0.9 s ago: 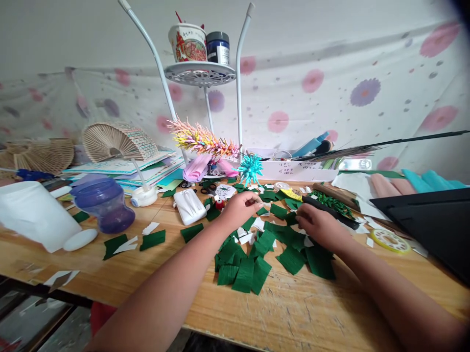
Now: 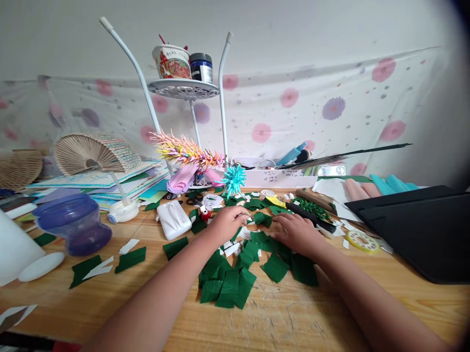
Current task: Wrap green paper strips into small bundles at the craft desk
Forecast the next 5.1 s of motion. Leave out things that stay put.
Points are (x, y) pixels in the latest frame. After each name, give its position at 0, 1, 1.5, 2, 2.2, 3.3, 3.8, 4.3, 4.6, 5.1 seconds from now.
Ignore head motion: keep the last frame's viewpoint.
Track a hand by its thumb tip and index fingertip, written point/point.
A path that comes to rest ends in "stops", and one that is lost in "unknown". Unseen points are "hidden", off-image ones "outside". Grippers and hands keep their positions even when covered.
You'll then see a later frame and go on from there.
green crepe paper strip: hidden hidden hidden hidden hidden (271, 221) (272, 227) (270, 229) (277, 238) (288, 228)
left hand: (247, 216)/(251, 218) (225, 195)/(227, 201) (179, 237)/(189, 238) unknown
right hand: (274, 235)/(272, 224) (281, 210)/(278, 210) (248, 201)/(249, 206) (214, 210)/(213, 210) (230, 216)/(227, 210) (273, 216)/(274, 228) (273, 223)/(271, 223) (274, 227)/(273, 227) (277, 227)/(276, 228) (290, 216)/(290, 218)

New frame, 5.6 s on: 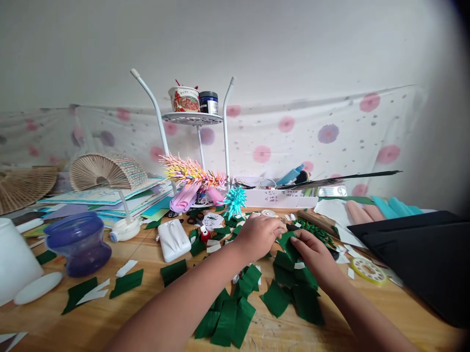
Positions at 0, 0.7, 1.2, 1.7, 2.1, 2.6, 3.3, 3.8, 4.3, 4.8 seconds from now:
green crepe paper strip: (289, 245) (288, 256) stops
left hand: (284, 231)/(285, 233) (290, 236)/(289, 236) (291, 238)/(292, 236) (285, 239)/(286, 237) (291, 238)/(286, 240) (289, 238)/(281, 243) (290, 239)/(285, 244) (289, 246)/(287, 247) (247, 240)/(246, 239) (256, 256)/(258, 256)
right hand: (290, 237)/(293, 245) (289, 238)/(287, 243) (290, 235)/(290, 239) (289, 238)/(287, 242) (291, 239)/(289, 242) (288, 244)/(284, 238) (289, 245)/(287, 240) (291, 248)/(294, 252) (303, 240)/(305, 243) (299, 267)/(299, 264)

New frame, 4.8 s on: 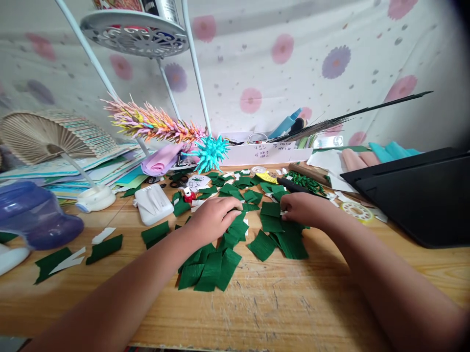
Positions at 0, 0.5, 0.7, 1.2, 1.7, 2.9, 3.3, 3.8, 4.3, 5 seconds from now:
green crepe paper piece: (236, 229) (235, 230) (233, 229) (237, 245) (243, 249) (236, 239) (228, 248) (230, 250) (233, 242) (237, 251)
small white tape piece: (284, 214) (280, 204) (273, 196) (252, 211) (249, 215) (247, 218) (241, 226) (243, 229) (245, 220) (248, 227)
left hand: (239, 211)/(242, 211) (235, 211)/(239, 211) (232, 211)/(237, 210) (246, 234)/(253, 225) (256, 229)/(254, 233) (247, 222)/(247, 223) (241, 230)/(242, 231) (244, 232)/(239, 232) (245, 224)/(243, 218) (248, 231)/(242, 233)
right hand: (286, 217)/(286, 214) (285, 203)/(285, 206) (275, 199)/(277, 204) (253, 213)/(255, 211) (250, 217)/(252, 216) (252, 224)/(247, 214) (249, 230)/(241, 232) (245, 238)/(241, 233) (246, 225)/(243, 234) (252, 231)/(242, 218)

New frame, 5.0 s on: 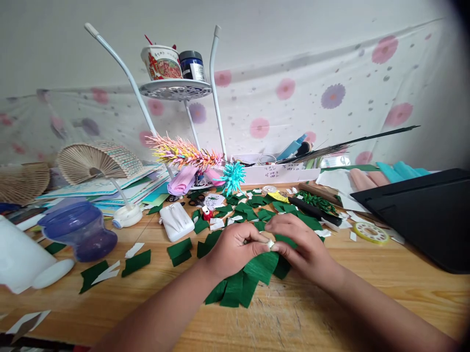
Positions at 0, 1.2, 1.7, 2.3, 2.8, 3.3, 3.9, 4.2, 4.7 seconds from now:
green crepe paper piece: (261, 265) (251, 237) (251, 232) (251, 223) (249, 228) (253, 228) (264, 231) (265, 237) (265, 239)
left hand: (269, 247)/(264, 249) (253, 224)/(257, 226) (251, 223)/(256, 220) (246, 219)/(252, 209) (241, 223)/(248, 215) (246, 226)/(257, 225) (262, 228)/(268, 227) (267, 234)/(276, 236) (261, 239)/(278, 237)
right hand: (274, 247)/(265, 234) (280, 226)/(294, 239) (286, 217)/(290, 230) (280, 225)/(287, 232) (277, 220)/(295, 235) (277, 225)/(283, 235) (265, 236)/(282, 246) (266, 234)/(282, 244) (266, 238)/(276, 234)

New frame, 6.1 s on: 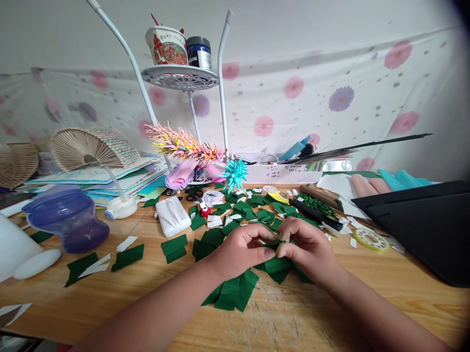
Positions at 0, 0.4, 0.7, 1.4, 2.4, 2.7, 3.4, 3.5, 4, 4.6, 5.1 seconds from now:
green crepe paper piece: (272, 245) (267, 246) (262, 240) (262, 240) (263, 237) (264, 236) (266, 239) (265, 238) (265, 235) (267, 233) (265, 230)
left hand: (281, 253)/(280, 245) (284, 252)/(275, 250) (276, 243)/(272, 244) (270, 242)/(271, 242) (265, 239)/(265, 242) (265, 238)/(266, 241) (269, 240)/(266, 244) (269, 240)/(264, 245) (271, 239)/(270, 232) (268, 237)/(261, 244) (264, 234)/(259, 240)
right hand: (276, 246)/(286, 247) (277, 251)/(285, 250) (278, 247)/(277, 245) (279, 241)/(279, 245) (272, 246)/(277, 244) (276, 244)/(280, 243) (276, 242)/(279, 244) (276, 242)/(277, 242) (277, 236)/(273, 237) (275, 242)/(278, 243) (272, 235)/(271, 237)

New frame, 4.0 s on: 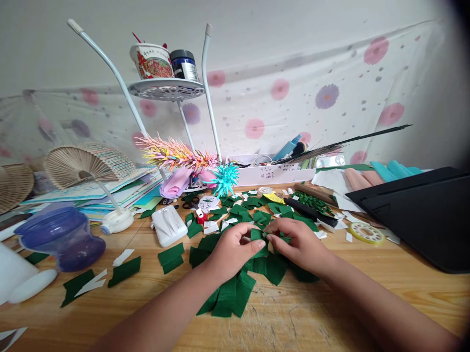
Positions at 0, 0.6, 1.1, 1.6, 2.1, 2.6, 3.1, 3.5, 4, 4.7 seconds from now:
green crepe paper piece: (258, 238) (259, 236) (258, 233) (260, 238) (266, 241) (267, 241) (272, 244) (271, 249) (273, 248) (259, 240)
left hand: (263, 241)/(264, 235) (260, 240)/(253, 247) (257, 237)/(253, 243) (257, 239)/(261, 240) (263, 242)/(272, 248) (263, 238)/(273, 225) (271, 259)/(274, 222) (269, 258)/(276, 224) (270, 253)/(274, 222) (262, 248)/(264, 219)
right hand: (270, 238)/(266, 239) (267, 244)/(270, 245) (264, 237)/(264, 239) (263, 245)/(268, 242) (260, 251)/(265, 242) (261, 249)/(256, 227) (261, 254)/(254, 231) (256, 264)/(252, 220) (256, 275)/(259, 211) (267, 252)/(262, 246)

